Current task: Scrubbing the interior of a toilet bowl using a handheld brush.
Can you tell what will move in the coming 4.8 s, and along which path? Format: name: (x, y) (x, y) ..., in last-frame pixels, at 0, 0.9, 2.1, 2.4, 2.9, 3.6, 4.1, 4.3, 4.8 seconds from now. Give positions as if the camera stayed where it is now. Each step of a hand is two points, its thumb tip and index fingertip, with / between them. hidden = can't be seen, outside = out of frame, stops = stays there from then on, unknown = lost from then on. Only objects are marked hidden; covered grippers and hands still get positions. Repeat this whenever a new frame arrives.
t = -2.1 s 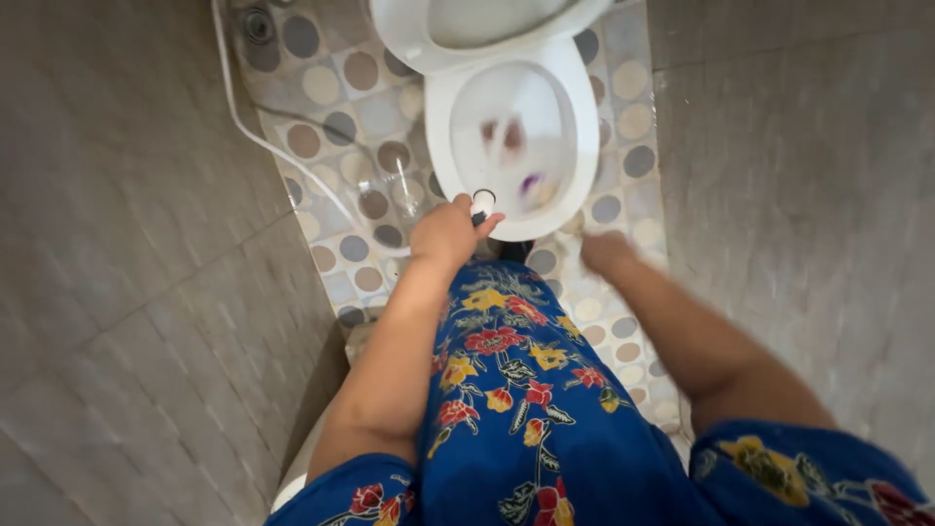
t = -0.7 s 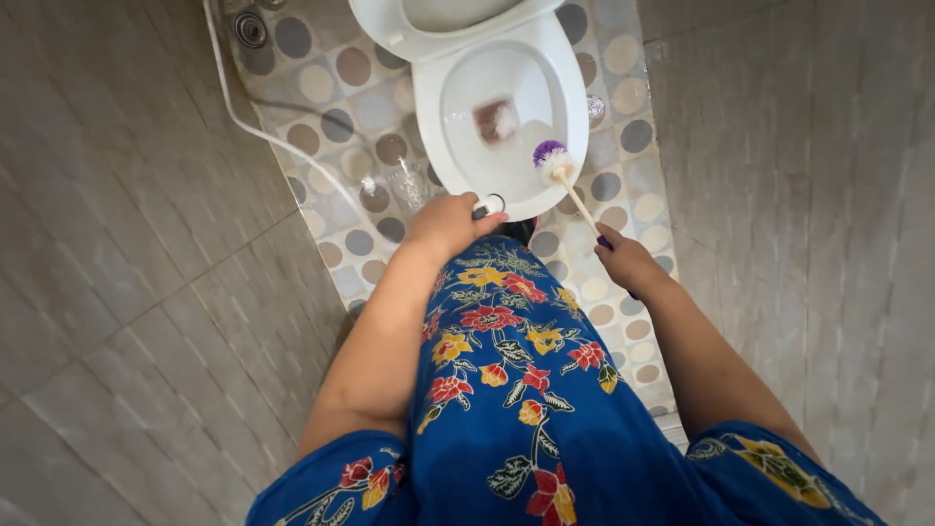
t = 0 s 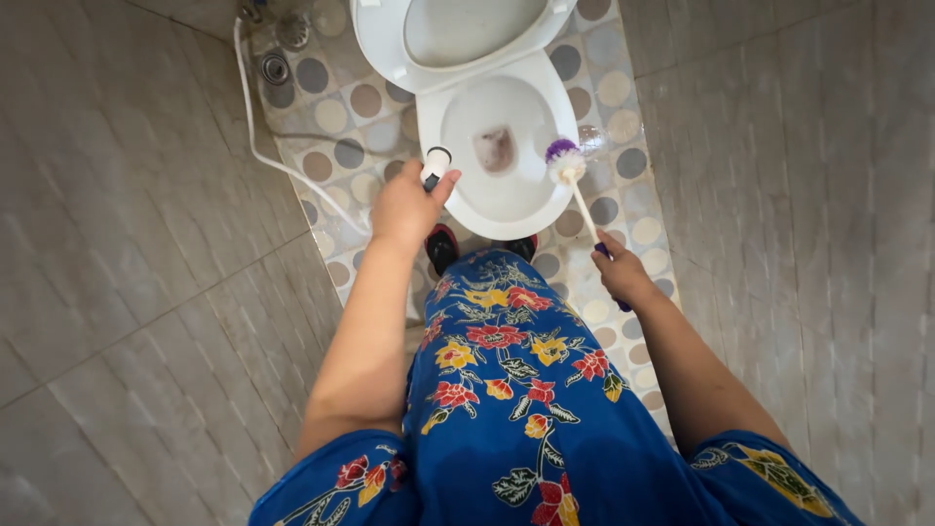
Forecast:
purple and white toilet brush: (583, 209) (580, 143) (550, 181) (549, 114) (515, 127) (462, 142) (460, 153) (489, 239) (501, 243)
white bidet sprayer with hose: (434, 168) outside (431, 161) (438, 163) (443, 165) (426, 178) (438, 193) (439, 195) (434, 200)
white toilet seat: (470, 26) outside (514, 146) stops
left hand: (458, 174)/(424, 181) (413, 4)/outside (443, 170)/(422, 170) (448, 173)/(429, 173) (455, 177)/(435, 168) (438, 190)/(416, 183) (445, 208)/(427, 196) (444, 210)/(426, 203) (442, 212)/(422, 203)
right hand: (594, 253)/(600, 232) (582, 225)/(600, 194) (560, 234)/(566, 210) (544, 180)/(556, 153) (517, 193)/(525, 168) (488, 205)/(489, 177) (493, 214)/(490, 187) (529, 289)/(522, 265) (544, 290)/(539, 267)

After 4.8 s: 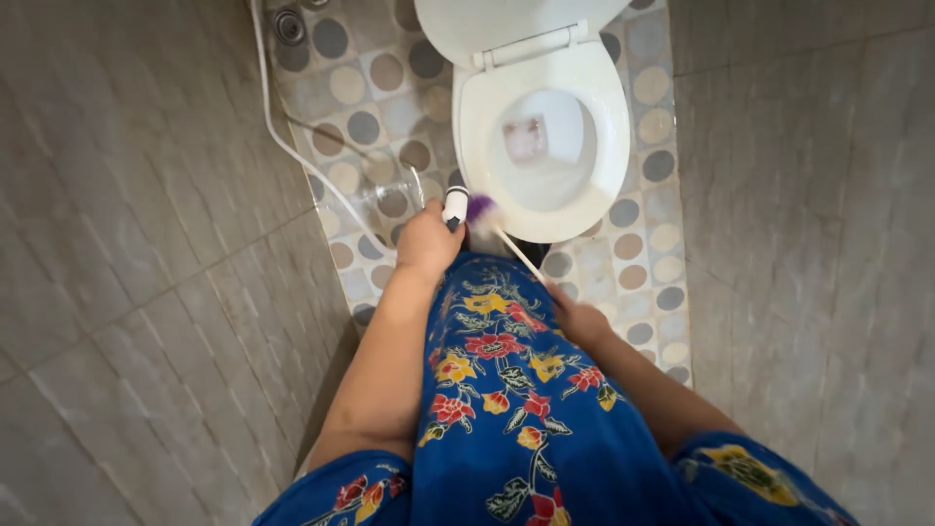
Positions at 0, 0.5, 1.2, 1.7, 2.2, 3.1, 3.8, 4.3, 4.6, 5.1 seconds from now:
purple and white toilet brush: (516, 251) (529, 242) (520, 209) (618, 222) (587, 282) (604, 256) (635, 202) (639, 186) (636, 219) (667, 250)
white bidet sprayer with hose: (454, 209) (457, 209) (457, 208) (483, 215) (551, 247) (563, 247) (569, 242) (572, 233) (574, 226) (561, 226)
left hand: (461, 222)/(441, 210) (464, 225)/(444, 212) (462, 226)/(444, 213) (486, 231)/(473, 214) (544, 261)/(533, 246) (559, 259)/(547, 246) (564, 253)/(554, 241) (568, 249)/(558, 233) (569, 238)/(557, 229) (558, 240)/(545, 229)
right hand: (555, 305)/(552, 280) (556, 301)/(555, 277) (538, 272)/(540, 247) (629, 283)/(634, 261) (623, 345)/(614, 316) (606, 323)/(617, 303) (644, 266)/(653, 242) (657, 252)/(661, 229) (657, 278)/(660, 255) (675, 313)/(680, 287)

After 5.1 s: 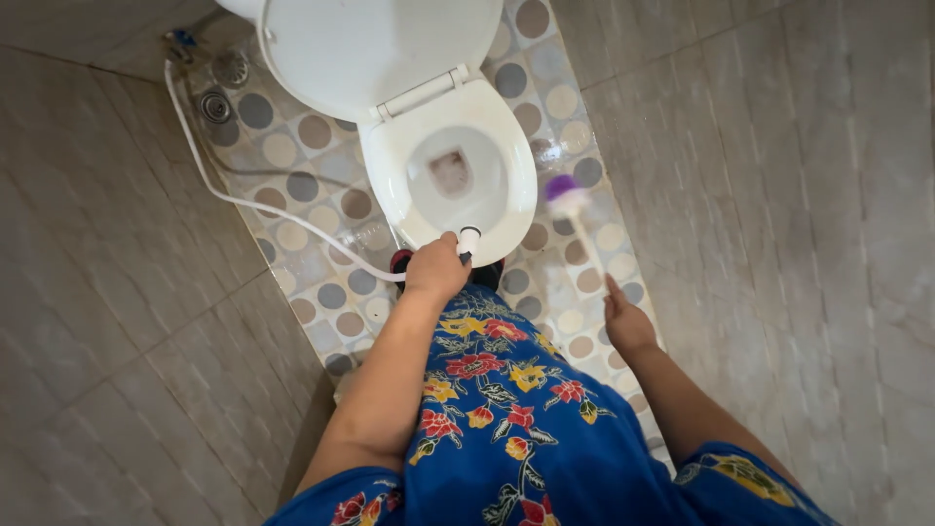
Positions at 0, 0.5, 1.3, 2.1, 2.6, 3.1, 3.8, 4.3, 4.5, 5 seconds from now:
purple and white toilet brush: (587, 243) (547, 174) (569, 162) (564, 218) (498, 147) (441, 175) (438, 180) (444, 171) (468, 164) (459, 172)
white bidet sprayer with hose: (467, 244) (464, 249) (463, 247) (472, 235) (453, 224) (413, 224) (385, 212) (404, 197) (406, 200) (401, 206)
left hand: (467, 258)/(454, 250) (464, 265)/(451, 255) (462, 263)/(448, 252) (469, 250)/(457, 240) (455, 240)/(440, 231) (417, 240)/(399, 230) (389, 229)/(373, 220) (405, 215)/(389, 208) (405, 220)/(390, 213) (402, 223)/(385, 214)
right hand: (608, 301)/(608, 275) (601, 207)/(584, 189) (616, 207)/(608, 186) (614, 259)/(605, 236) (508, 213)/(513, 190) (474, 224)/(471, 202) (462, 234)/(464, 216) (458, 230)/(464, 210) (464, 225)/(473, 205) (455, 228)/(463, 211)

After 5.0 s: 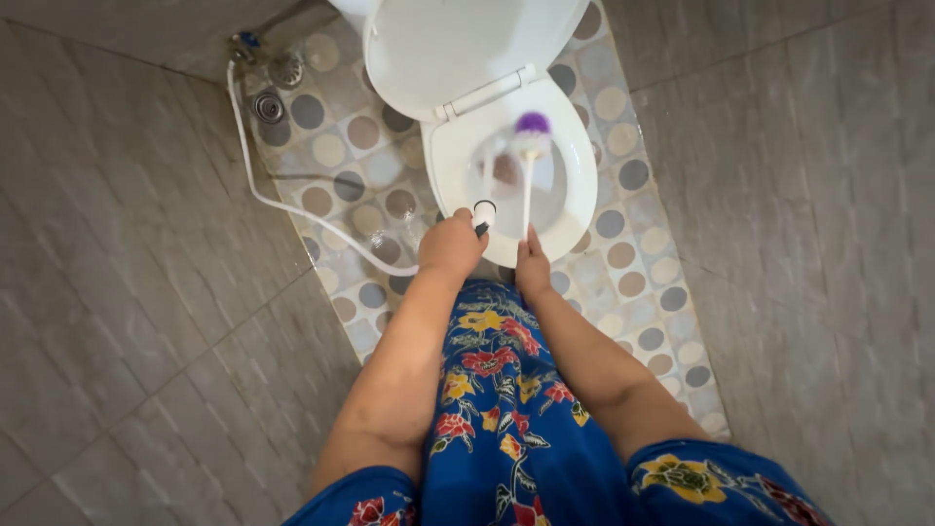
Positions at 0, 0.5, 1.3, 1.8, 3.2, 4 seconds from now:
purple and white toilet brush: (527, 184) (536, 189) (526, 184) (512, 194) (540, 258) (571, 258)
white bidet sprayer with hose: (484, 218) (478, 214) (467, 215) (472, 220) (481, 264) (492, 267)
left hand: (484, 235)/(466, 226) (479, 233)/(461, 223) (469, 234)/(452, 226) (475, 237)/(458, 229) (484, 283)/(468, 276) (494, 282)/(480, 275)
right hand: (522, 239)/(528, 223) (529, 245)/(534, 229) (529, 234)/(532, 219) (531, 244)/(533, 225) (593, 279)/(579, 261) (613, 305)/(608, 284)

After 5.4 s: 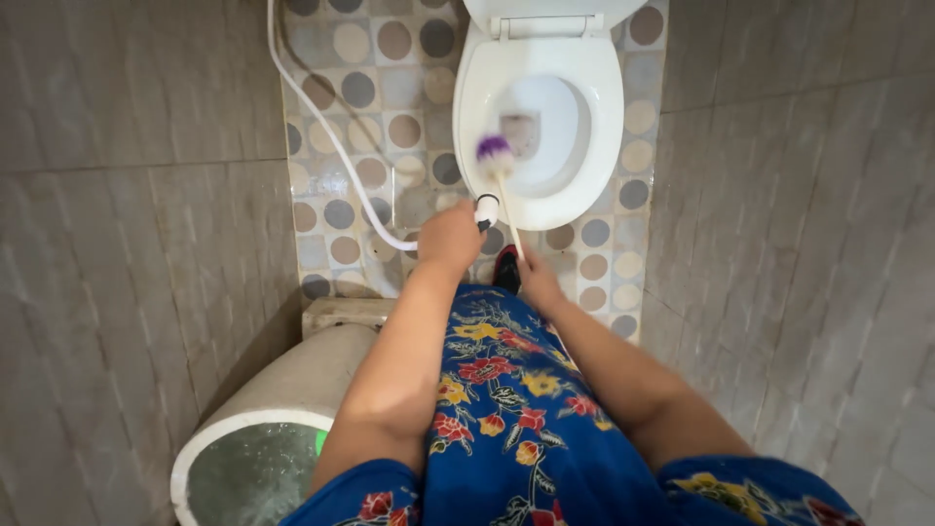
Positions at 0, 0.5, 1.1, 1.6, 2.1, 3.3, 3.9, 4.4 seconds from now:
purple and white toilet brush: (508, 207) (511, 222) (529, 229) (537, 226) (579, 266) (539, 248) (603, 288) (589, 285)
white bidet sprayer with hose: (486, 212) (479, 210) (485, 222) (488, 232) (517, 258) (514, 275) (548, 278) (554, 271)
left hand: (482, 231)/(469, 216) (475, 228)/(460, 215) (480, 238)/(466, 225) (481, 248)/(469, 235) (498, 260)/(498, 258) (494, 274)/(495, 274) (529, 277)/(529, 275) (535, 272)/(534, 266)
right hand: (519, 258)/(519, 239) (519, 276)/(519, 254) (543, 276)/(544, 255) (561, 280)/(562, 256) (602, 325)/(602, 300) (564, 306)/(564, 281) (610, 350)/(619, 327) (608, 343)/(612, 318)

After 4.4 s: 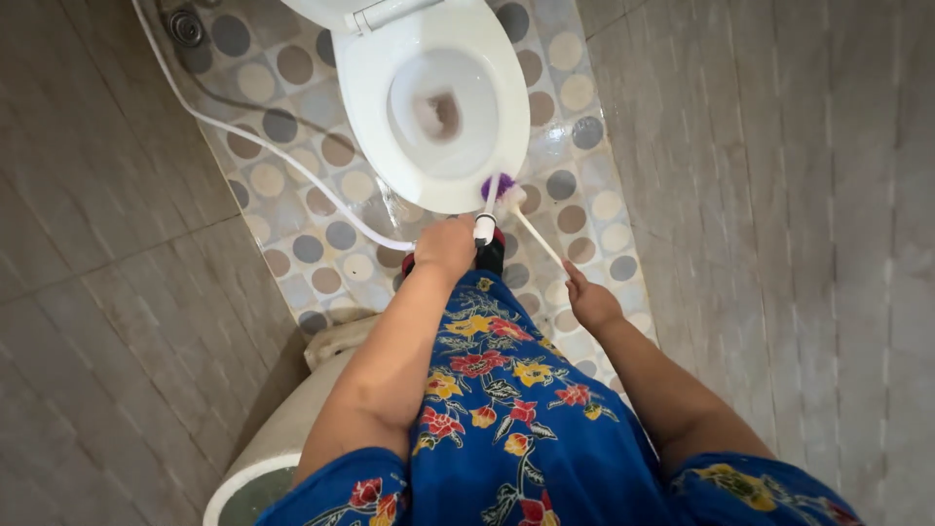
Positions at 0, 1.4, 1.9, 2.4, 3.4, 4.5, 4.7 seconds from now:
purple and white toilet brush: (535, 232) (541, 162) (548, 164) (559, 182) (547, 204) (521, 225) (523, 210)
white bidet sprayer with hose: (484, 229) (490, 182) (489, 197) (491, 201) (493, 214) (429, 233) (410, 231)
left hand: (466, 237)/(465, 231) (478, 202)/(469, 191) (474, 210)/(469, 202) (476, 213)/(473, 203) (477, 223)/(472, 217) (424, 252)/(414, 237) (404, 247)/(395, 238)
right hand: (570, 281)/(567, 256) (603, 185)/(588, 169) (601, 186)/(594, 172) (585, 242)/(585, 217) (570, 265)/(568, 238) (564, 272)/(557, 248) (568, 252)/(562, 226)

